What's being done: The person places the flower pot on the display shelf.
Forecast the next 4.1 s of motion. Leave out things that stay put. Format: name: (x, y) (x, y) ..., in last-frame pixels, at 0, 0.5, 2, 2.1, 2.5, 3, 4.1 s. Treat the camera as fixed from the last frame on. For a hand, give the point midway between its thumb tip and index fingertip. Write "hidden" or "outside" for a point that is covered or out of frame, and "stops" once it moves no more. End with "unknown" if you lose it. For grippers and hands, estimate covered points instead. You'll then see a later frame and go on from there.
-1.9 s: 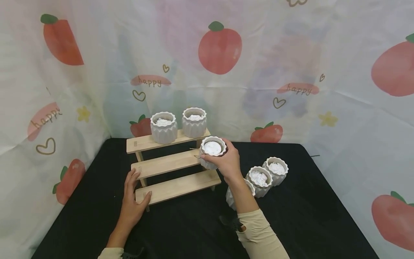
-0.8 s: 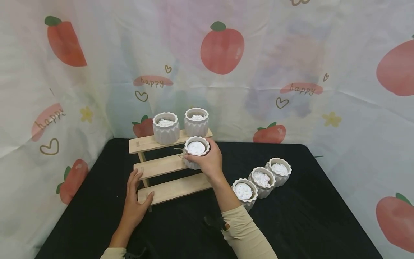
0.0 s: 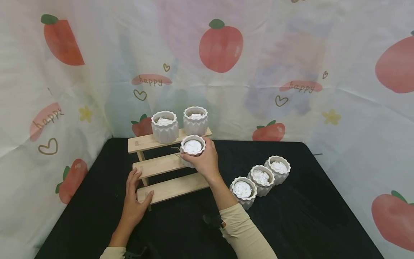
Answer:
right hand: (198, 145) (198, 146) (225, 168) (228, 171) (244, 183) (267, 188) (293, 169)

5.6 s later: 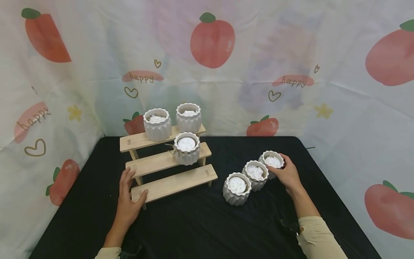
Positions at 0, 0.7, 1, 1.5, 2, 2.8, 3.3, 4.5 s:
white ribbed flower pot: (272, 163) (283, 164) (284, 160) (278, 154) (262, 152) (221, 162) (191, 165) (154, 161)
right hand: (279, 160) (292, 158) (291, 154) (286, 148) (271, 147) (229, 157) (197, 160) (161, 159)

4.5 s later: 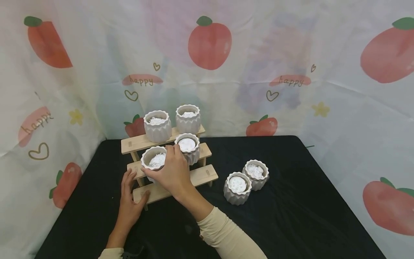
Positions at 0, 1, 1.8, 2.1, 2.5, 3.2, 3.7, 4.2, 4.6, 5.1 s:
right hand: (162, 159) (161, 152) (161, 152) (172, 152) (201, 154) (228, 177) (260, 173) (268, 174) (267, 173) (263, 170)

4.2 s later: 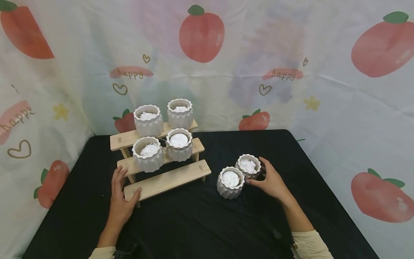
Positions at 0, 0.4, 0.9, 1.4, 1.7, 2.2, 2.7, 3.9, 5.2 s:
white ribbed flower pot: (248, 168) (248, 168) (248, 167) (248, 167) (249, 167) (255, 162) (251, 151) (216, 148) (205, 158)
right hand: (260, 169) (260, 168) (256, 165) (255, 166) (256, 166) (262, 159) (257, 149) (222, 145) (211, 155)

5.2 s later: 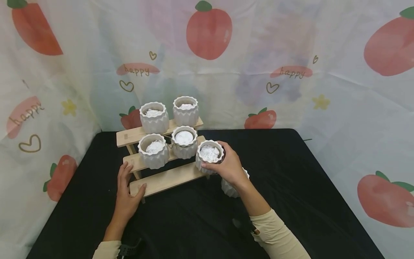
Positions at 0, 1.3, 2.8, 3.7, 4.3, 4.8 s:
right hand: (216, 153) (213, 159) (216, 159) (234, 166) (241, 175) (244, 178)

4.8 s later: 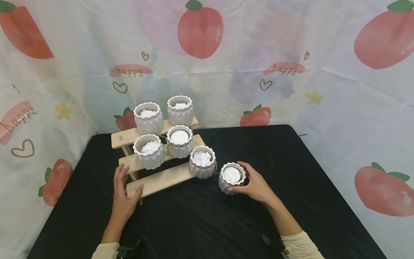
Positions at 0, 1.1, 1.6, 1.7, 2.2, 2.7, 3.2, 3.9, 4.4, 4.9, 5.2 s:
white ribbed flower pot: (232, 178) (232, 179) (232, 179) (232, 179) (234, 180) (233, 179) (229, 181) (211, 180) (193, 178) (179, 175) (174, 173)
right hand: (240, 175) (238, 176) (238, 176) (239, 176) (241, 177) (241, 174) (236, 177) (217, 174) (200, 172) (186, 170) (182, 168)

